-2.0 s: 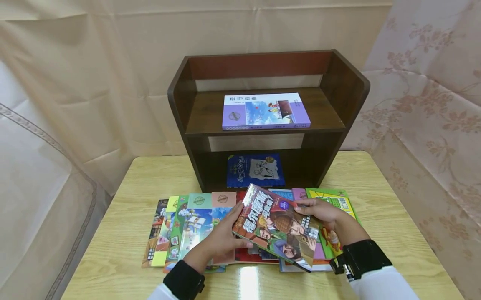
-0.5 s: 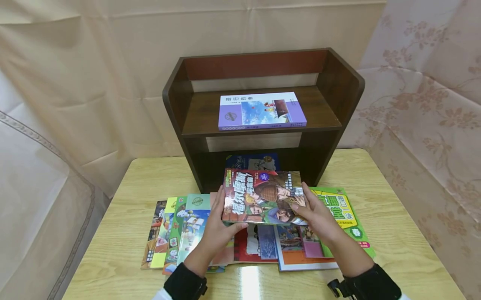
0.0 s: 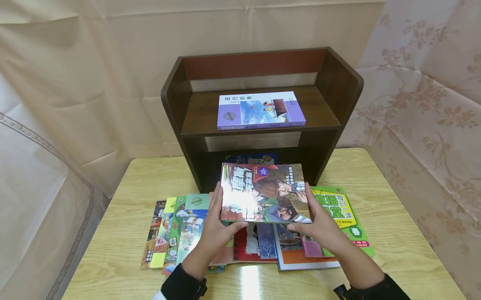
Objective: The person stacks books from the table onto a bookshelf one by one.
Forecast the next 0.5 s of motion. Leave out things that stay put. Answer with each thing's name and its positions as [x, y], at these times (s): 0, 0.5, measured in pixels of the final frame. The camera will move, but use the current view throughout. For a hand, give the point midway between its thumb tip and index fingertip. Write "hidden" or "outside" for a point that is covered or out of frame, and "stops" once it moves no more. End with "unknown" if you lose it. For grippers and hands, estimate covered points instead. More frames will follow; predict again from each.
red and brown detective cartoon book: [265, 193] [265, 174]
left hand: [235, 200] [232, 187]
right hand: [298, 200] [304, 184]

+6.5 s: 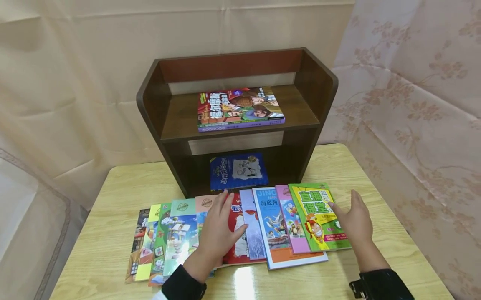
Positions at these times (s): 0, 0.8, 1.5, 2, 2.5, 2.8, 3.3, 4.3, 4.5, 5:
green and yellow book: [319, 216] [319, 216] [322, 215] [314, 213] [294, 220] [280, 225] [274, 232] [259, 205] [258, 204] [251, 190]
left hand: [241, 210] [246, 224] [254, 226] [258, 224] [252, 219] [244, 216] [243, 222] [230, 209] [229, 208] [222, 200]
right hand: [344, 196] [336, 224] [334, 225] [334, 209] [312, 213] [298, 212] [289, 211] [288, 183] [291, 181] [279, 180]

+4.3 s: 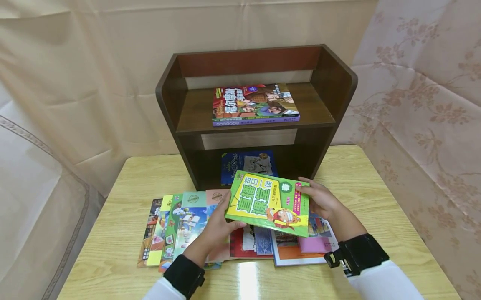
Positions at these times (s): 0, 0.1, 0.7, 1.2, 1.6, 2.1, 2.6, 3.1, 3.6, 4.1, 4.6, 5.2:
green and yellow book: [268, 202] [267, 201] [261, 187] [258, 186] [254, 181] [254, 173] [252, 167] stops
left hand: [240, 205] [238, 203] [232, 195] [229, 194] [226, 191] [228, 183] [232, 177] stops
right hand: [299, 182] [302, 180] [290, 178] [287, 180] [280, 182] [282, 182] [277, 175] [276, 176] [275, 177] [278, 176] stops

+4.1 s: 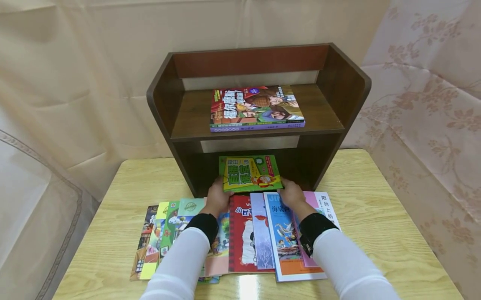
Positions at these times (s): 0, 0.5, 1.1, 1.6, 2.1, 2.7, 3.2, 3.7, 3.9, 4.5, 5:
pink and white book: [323, 204] [323, 204] [323, 204] [323, 204] [323, 204] [323, 204] [323, 204] [323, 204] [323, 204] [317, 227] [318, 224]
left hand: [231, 183] [232, 183] [231, 184] [230, 183] [228, 179] [233, 191] [243, 211] [254, 222] [257, 225] [271, 235] [276, 235]
right hand: [280, 182] [280, 182] [281, 181] [281, 181] [285, 179] [307, 191] [331, 211] [334, 227] [332, 229] [329, 229] [335, 218]

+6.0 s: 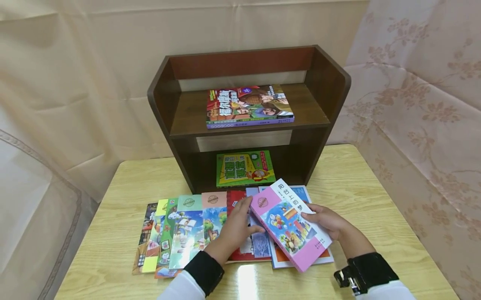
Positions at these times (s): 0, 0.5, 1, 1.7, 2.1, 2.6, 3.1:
pink and white book: [290, 224] [288, 230] [283, 230] [273, 221] [264, 206] [254, 190] [251, 176]
left hand: [259, 212] [259, 214] [255, 217] [243, 212] [235, 204] [225, 197] [219, 189]
right hand: [300, 210] [294, 212] [288, 211] [293, 203] [298, 187] [291, 193] [291, 182]

